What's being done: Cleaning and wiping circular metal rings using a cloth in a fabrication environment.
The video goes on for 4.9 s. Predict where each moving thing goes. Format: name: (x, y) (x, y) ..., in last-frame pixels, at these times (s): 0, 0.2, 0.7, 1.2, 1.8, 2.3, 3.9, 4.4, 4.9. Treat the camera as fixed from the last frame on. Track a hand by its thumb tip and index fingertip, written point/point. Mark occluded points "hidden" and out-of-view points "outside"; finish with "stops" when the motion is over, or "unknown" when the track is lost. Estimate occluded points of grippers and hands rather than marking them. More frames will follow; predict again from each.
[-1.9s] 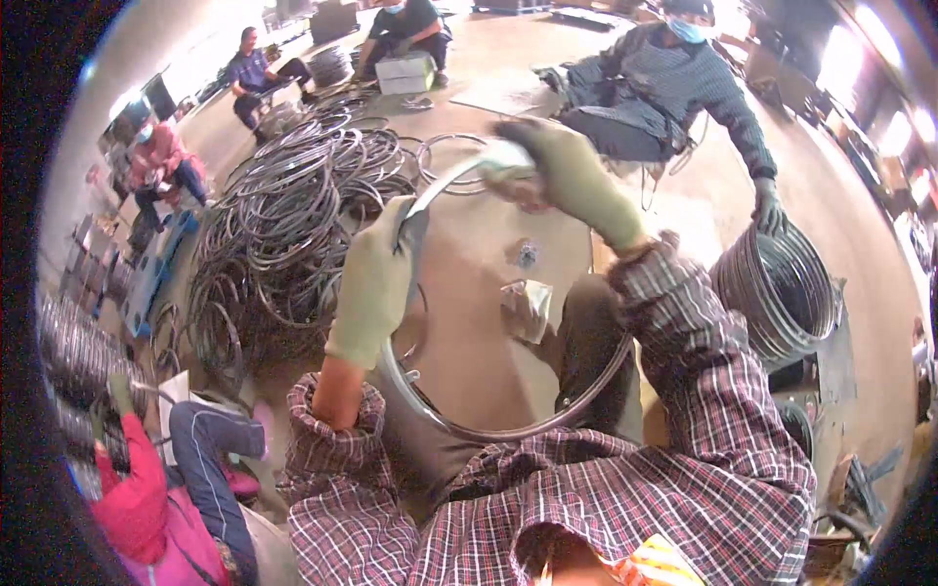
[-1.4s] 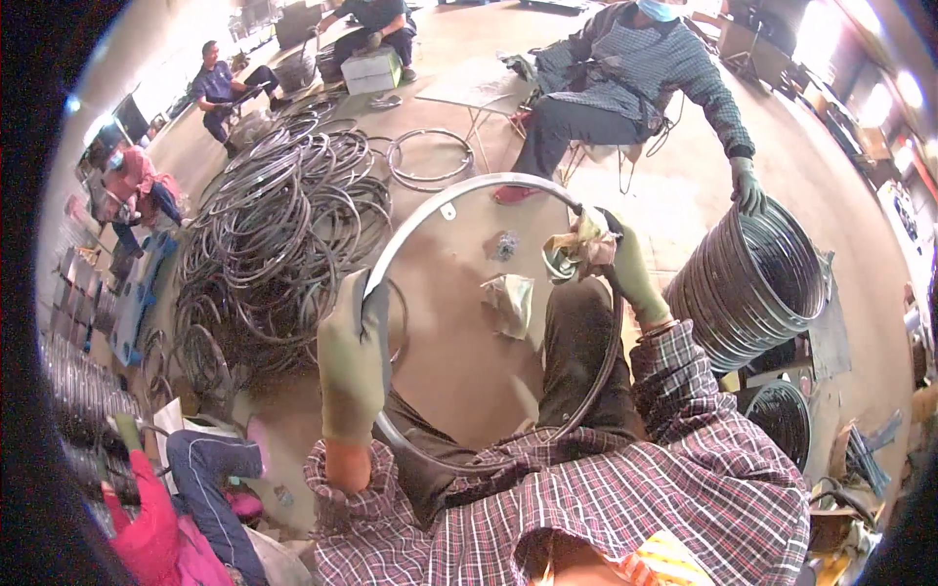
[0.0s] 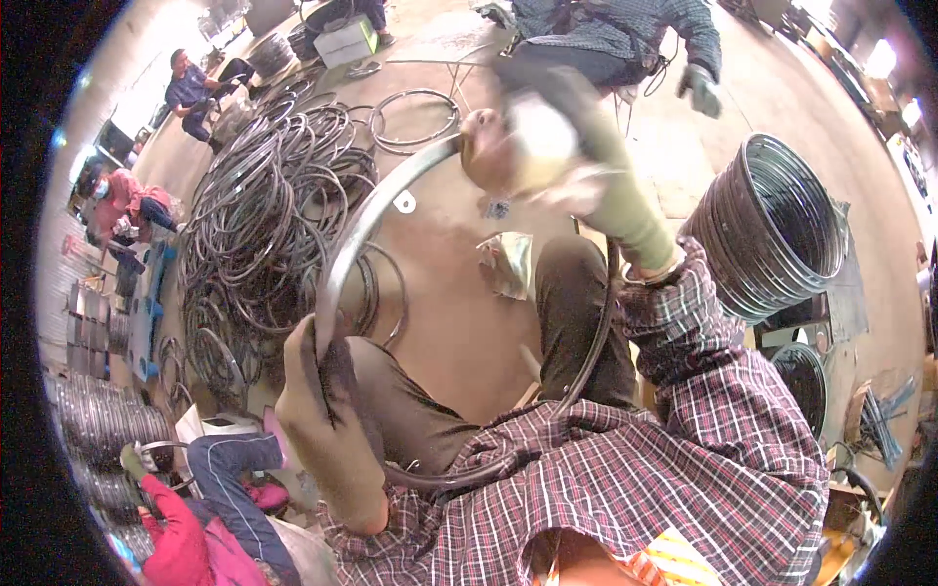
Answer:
circular metal ring: (463, 308) (472, 311) (468, 321) (471, 331) (483, 323) (484, 320) (554, 195) (526, 169) (492, 199)
stained whitish cloth rag: (528, 151) (516, 180) (515, 202) (499, 207) (514, 208) (609, 223) (737, 135) (640, 227) (645, 214)
left hand: (338, 346)/(320, 316) (348, 372)/(320, 340) (336, 377)/(318, 335) (419, 240)/(394, 149) (466, 247)/(449, 164) (450, 240)/(427, 162) (429, 205)/(425, 148) (392, 164)/(391, 151) (361, 172)/(354, 142)
right hand: (545, 169)/(540, 109) (503, 195)/(463, 124) (487, 221)/(477, 145) (487, 219)/(460, 147) (491, 234)/(472, 143) (608, 217)/(594, 205) (696, 107)/(708, 69) (640, 214)/(634, 209) (633, 221)/(636, 207)

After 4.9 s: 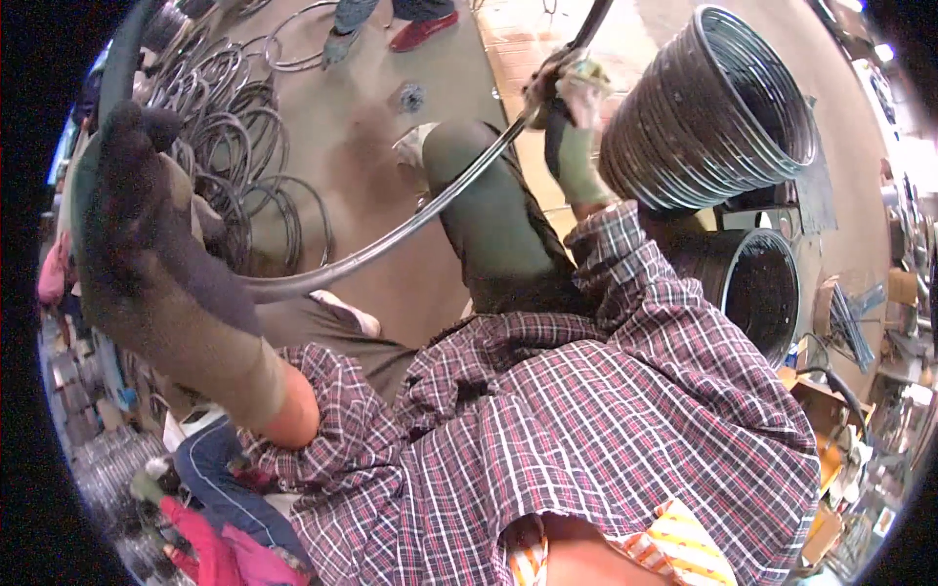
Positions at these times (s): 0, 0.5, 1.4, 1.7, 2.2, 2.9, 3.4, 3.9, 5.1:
circular metal ring: (352, 103) (319, 124) (285, 167) (315, 143) (299, 161) (307, 142) (239, 173) (253, 188) (244, 180)
stained whitish cloth rag: (572, 85) (528, 127) (288, 54) (205, 276) outside outside (172, 30) outside outside
left hand: (139, 163)/(143, 123) (184, 249)/(199, 243) (221, 267)/(237, 259) (224, 287)/(230, 271) (226, 280)/(234, 277) (219, 289)/(229, 280) (108, 288)/(76, 276) (143, 262)/(136, 262) (145, 309)/(133, 298)
right hand: (557, 94)/(559, 78) (519, 127)/(506, 119) (270, 95)/(280, 35) (219, 234)/(191, 241) (351, 5)/outside (442, 12)/(430, 7) unknown

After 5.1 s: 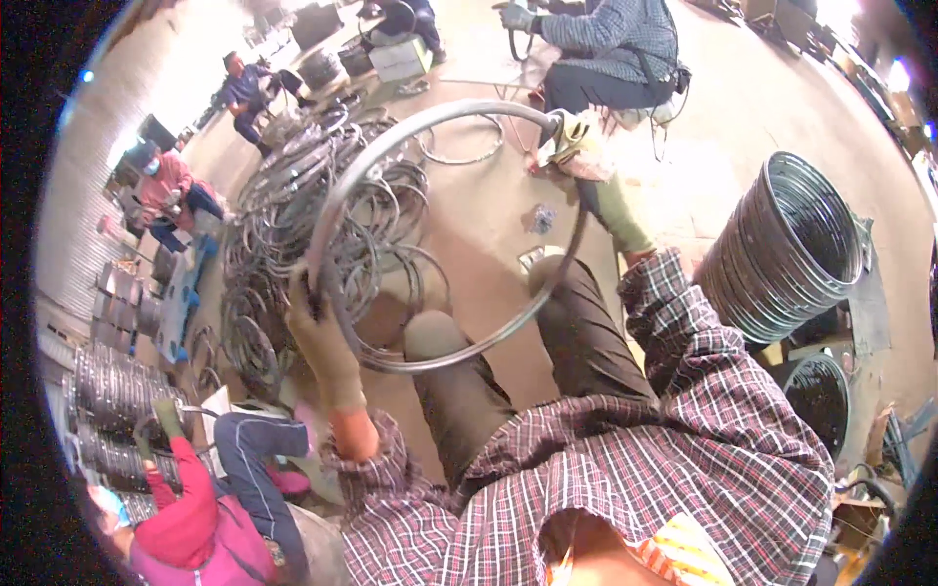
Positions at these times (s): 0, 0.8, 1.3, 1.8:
circular metal ring: (450, 234) (504, 211) (505, 201) (474, 220)
stained whitish cloth rag: (576, 145) (614, 126) (606, 123) (716, 190)
left hand: (326, 276)/(315, 264) (419, 150)/(397, 141) (397, 153)/(388, 126) (342, 193)/(340, 180)
right hand: (567, 156)/(558, 142) (614, 159)/(601, 144) (604, 141)/(587, 117) (689, 208)/(690, 188)

